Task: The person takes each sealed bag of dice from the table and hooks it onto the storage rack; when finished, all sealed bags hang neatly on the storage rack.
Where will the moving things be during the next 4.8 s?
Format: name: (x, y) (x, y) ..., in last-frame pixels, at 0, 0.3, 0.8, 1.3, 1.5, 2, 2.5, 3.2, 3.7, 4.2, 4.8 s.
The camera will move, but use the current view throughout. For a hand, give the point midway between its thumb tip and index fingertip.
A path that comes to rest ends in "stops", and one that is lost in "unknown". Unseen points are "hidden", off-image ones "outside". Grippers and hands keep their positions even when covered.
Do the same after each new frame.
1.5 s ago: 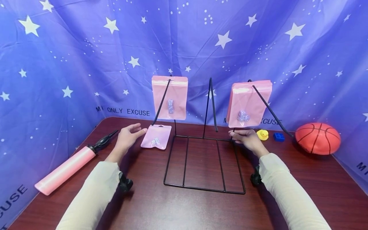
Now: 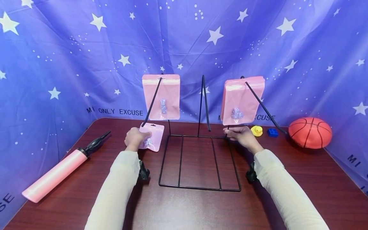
pink sealed bag of dice: (151, 137) (150, 136) (149, 136) (144, 139) (142, 141) (144, 147) (152, 154) (147, 150) (146, 150) (145, 145) (150, 139)
left hand: (146, 135) (145, 133) (143, 132) (137, 135) (135, 135) (137, 142) (141, 151) (132, 147) (133, 145) (133, 142) (138, 135)

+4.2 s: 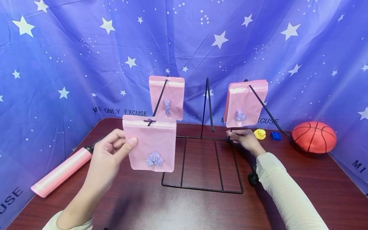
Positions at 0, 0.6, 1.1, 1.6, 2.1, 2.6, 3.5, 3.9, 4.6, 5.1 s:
pink sealed bag of dice: (151, 144) (155, 138) (158, 128) (162, 118) (165, 110) (167, 103) stops
left hand: (139, 140) (143, 134) (147, 126) (151, 116) (156, 105) (158, 98) (157, 95) (157, 94) (160, 99) (158, 100)

